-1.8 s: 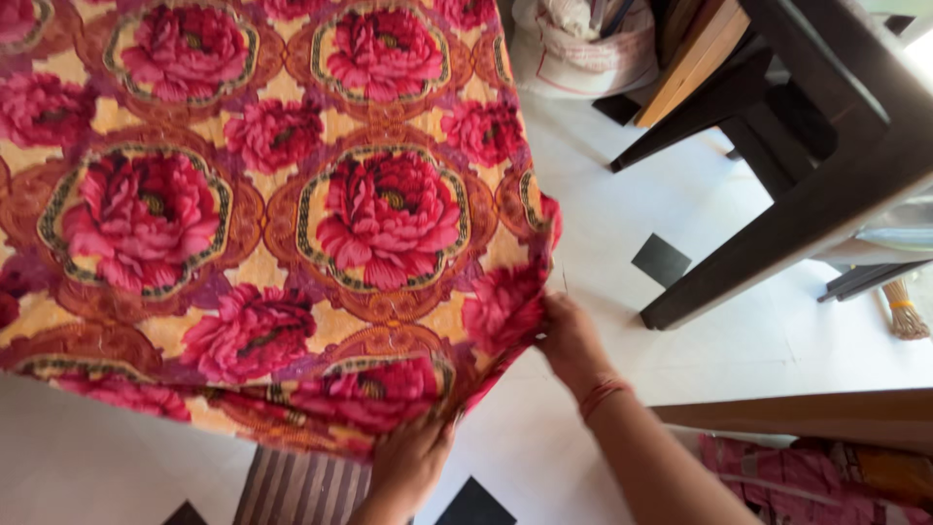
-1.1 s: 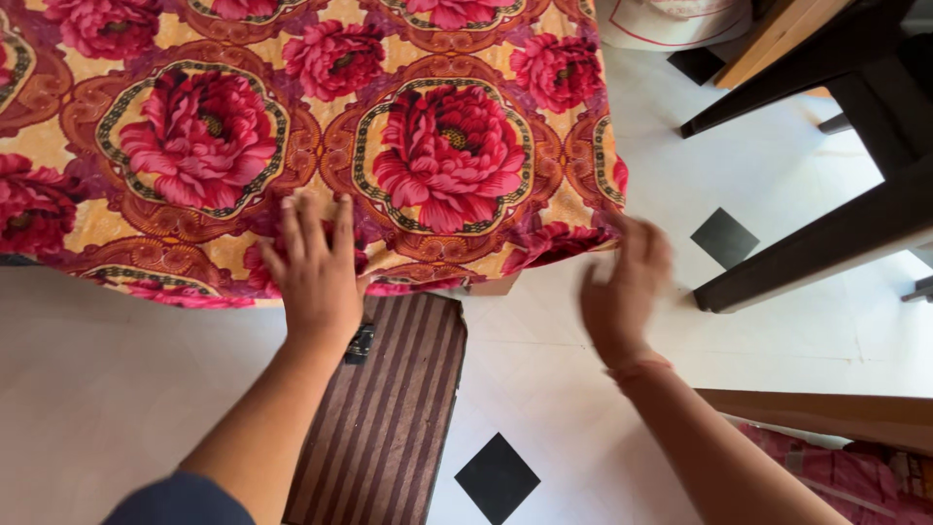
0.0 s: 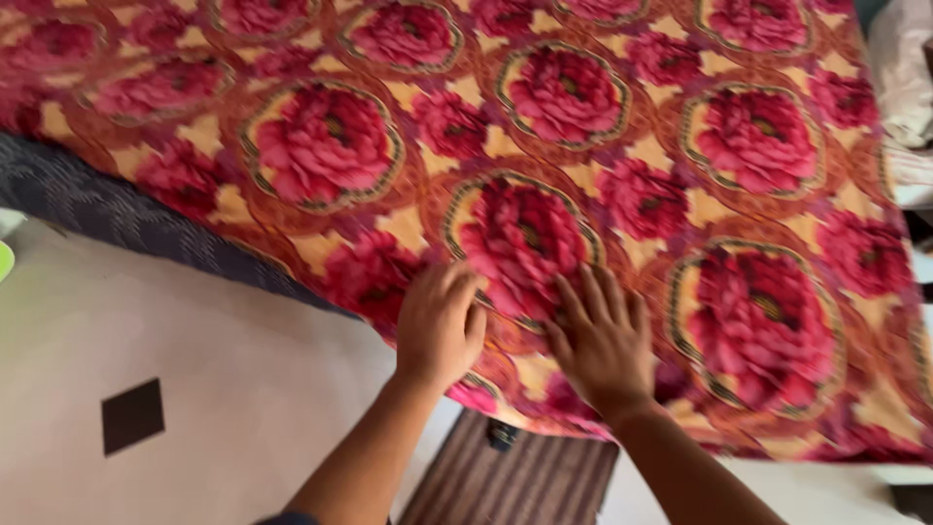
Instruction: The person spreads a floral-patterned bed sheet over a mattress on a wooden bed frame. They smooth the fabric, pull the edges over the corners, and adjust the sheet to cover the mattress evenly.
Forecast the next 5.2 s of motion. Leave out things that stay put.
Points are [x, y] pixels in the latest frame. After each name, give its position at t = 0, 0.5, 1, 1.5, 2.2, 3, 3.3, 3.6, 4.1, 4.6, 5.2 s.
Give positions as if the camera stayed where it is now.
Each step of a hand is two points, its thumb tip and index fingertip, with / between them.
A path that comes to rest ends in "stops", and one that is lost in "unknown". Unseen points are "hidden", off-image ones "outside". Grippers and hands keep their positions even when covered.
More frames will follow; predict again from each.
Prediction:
red floral bed sheet: [496, 160] [445, 151] [470, 172] [503, 179] [522, 176] [464, 121] [415, 95] [402, 85] [364, 124] [349, 128] [357, 133]
left hand: [476, 303]/[477, 279] [448, 268]/[439, 220] [446, 266]/[441, 219] [444, 284]/[448, 235] [447, 286]/[456, 237] [455, 267]/[451, 228] [456, 249]/[452, 214] [450, 242]/[450, 218] [345, 225]/[363, 205] [315, 169]/[295, 128] [283, 165]/[269, 122]
right hand: [549, 324]/[565, 274] [557, 332]/[563, 280] [565, 338]/[573, 284] [579, 357]/[588, 302] [581, 362]/[591, 306] [462, 261]/[475, 231] [470, 250]/[478, 221] [475, 241]/[484, 218] [440, 221]/[461, 189] [326, 203]/[353, 163] [337, 215]/[343, 205]

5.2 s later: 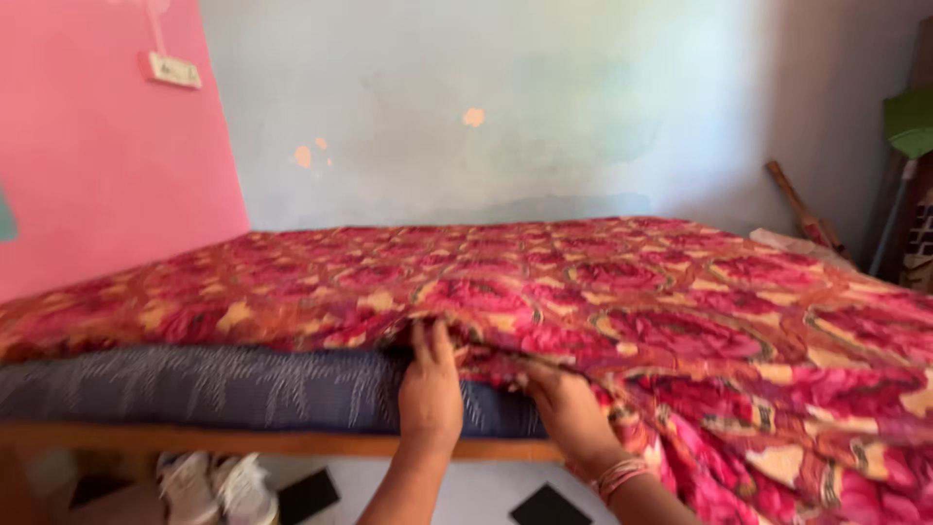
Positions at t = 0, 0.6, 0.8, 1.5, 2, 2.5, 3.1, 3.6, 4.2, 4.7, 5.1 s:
red floral bed sheet: [525, 299] [517, 314] [525, 323] [573, 355] [562, 359] [531, 355] [507, 358] [438, 346] [382, 321] [330, 296] [293, 289]
left hand: [445, 366]/[436, 325] outside outside [458, 455]/[399, 422] [462, 496]/[417, 481] outside [339, 466]/[365, 445] outside [197, 367]/[150, 404] [161, 421]/[166, 429] [198, 306]/[195, 292]
right hand: [523, 383]/[519, 377] outside/[547, 514] [515, 482]/[533, 442] outside outside outside outside [357, 390]/[334, 334] [312, 378]/[334, 346] [279, 393]/[294, 360] [255, 372]/[270, 346]

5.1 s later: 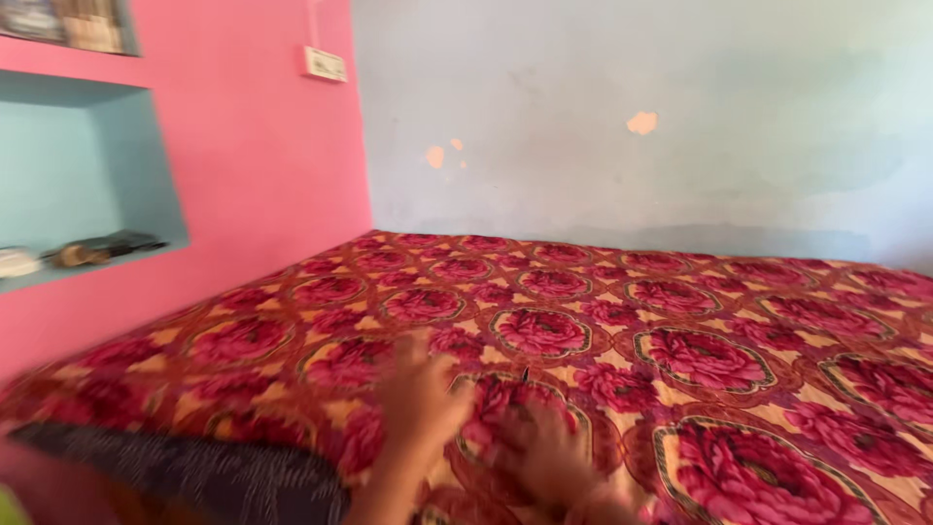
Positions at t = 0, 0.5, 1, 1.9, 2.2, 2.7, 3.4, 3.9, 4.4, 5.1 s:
red floral bed sheet: [554, 357] [527, 335] [480, 341] [460, 349] [437, 353] [402, 357] [408, 398] [401, 461] [366, 438] [296, 403]
left hand: [463, 379]/[452, 357] [378, 407]/[347, 383] [379, 418]/[356, 405] [307, 421]/[275, 400] [293, 421]/[270, 406] [355, 470]/[350, 477] [289, 477]/[315, 456] outside outside [148, 496]/[185, 486]
right hand: [498, 453]/[502, 413] [478, 434]/[482, 404] [469, 456]/[471, 426] [463, 452]/[465, 418] [447, 454]/[459, 435] [400, 456]/[412, 445] [367, 475]/[384, 468] outside/[337, 518] outside/[241, 501] [167, 476]/[205, 471]

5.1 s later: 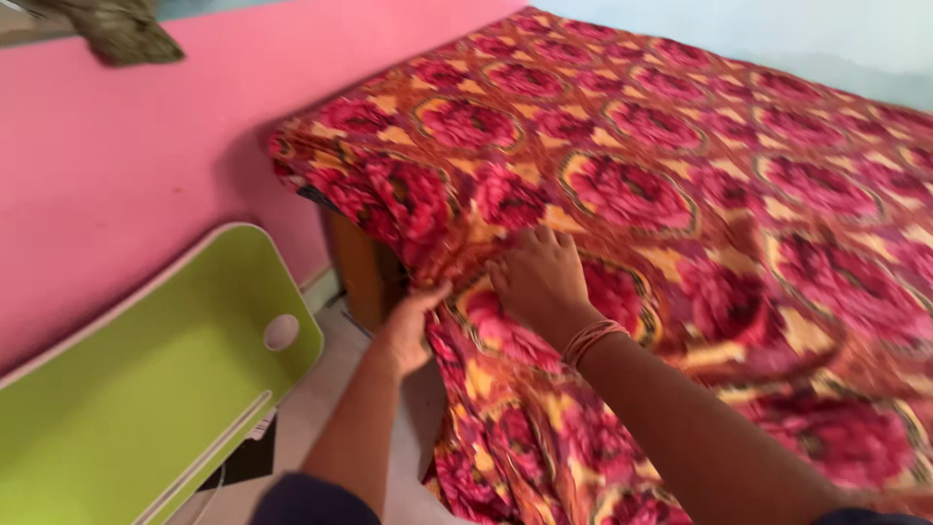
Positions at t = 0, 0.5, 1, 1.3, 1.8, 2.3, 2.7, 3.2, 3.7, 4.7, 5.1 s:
red floral bed sheet: [620, 226] [580, 171] [585, 158] [588, 152] [578, 166] [558, 152] [513, 161] [490, 155] [492, 150] [505, 128] [532, 149]
left hand: [446, 280]/[461, 278] [379, 295]/[415, 289] [404, 261]/[407, 249] [427, 263]/[422, 252] [333, 300]/[347, 298] [277, 318]/[295, 315] [213, 315]/[234, 312] [209, 278]/[179, 294] [268, 178]/[252, 194] [358, 154]/[340, 134] [350, 192]/[338, 161]
right hand: [491, 269]/[511, 271] [460, 236]/[477, 227] [503, 238]/[489, 225] [489, 232]/[480, 209] [461, 264]/[452, 208] [459, 273]/[451, 217] [406, 236]/[425, 196] [391, 262]/[388, 182] [400, 266]/[381, 183] [397, 258]/[365, 184] [388, 279]/[376, 201]

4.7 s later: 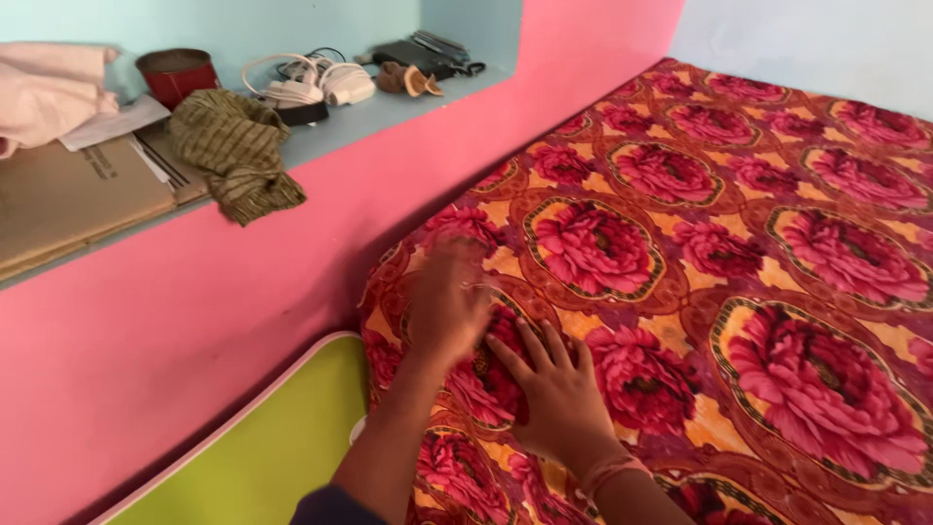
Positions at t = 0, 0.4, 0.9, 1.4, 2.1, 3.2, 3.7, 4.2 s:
red floral bed sheet: [671, 277] [703, 299] [826, 331] [879, 297] [904, 335] outside [704, 427] [646, 413]
left hand: [484, 283]/[467, 253] [470, 314]/[462, 275] [611, 329]/[606, 296] [688, 381]/[682, 338] [709, 391]/[707, 340] [596, 520]/[670, 497] [469, 501]/[478, 456] [439, 419]/[430, 409]
right hand: [516, 422]/[490, 329] [504, 448]/[499, 344] [710, 447]/[697, 384] [691, 387]/[682, 363] [817, 431]/[876, 415] outside outside outside

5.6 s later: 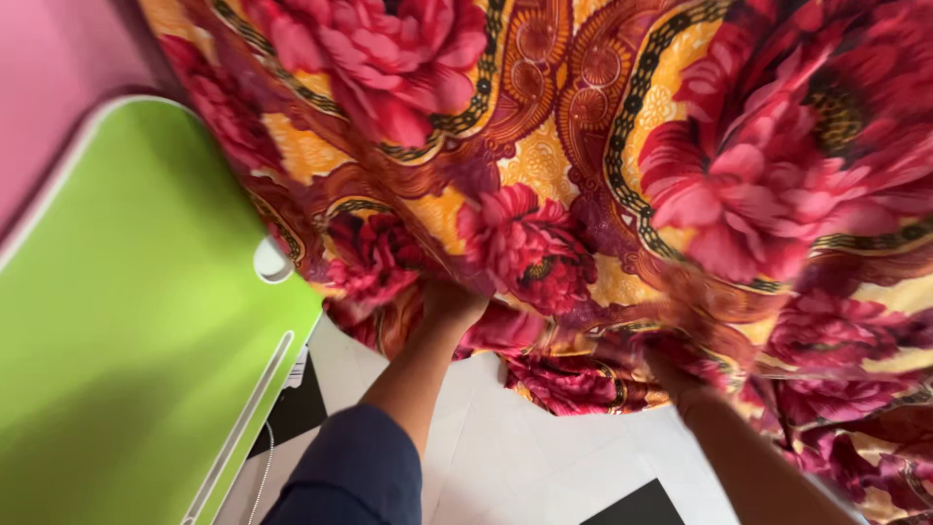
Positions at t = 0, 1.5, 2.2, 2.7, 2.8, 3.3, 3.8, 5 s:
red floral bed sheet: [583, 175] outside outside hidden hidden hidden outside outside
left hand: [480, 285]/[468, 266] [306, 89]/[325, 31] outside unknown
right hand: [619, 345]/[617, 328] outside outside unknown

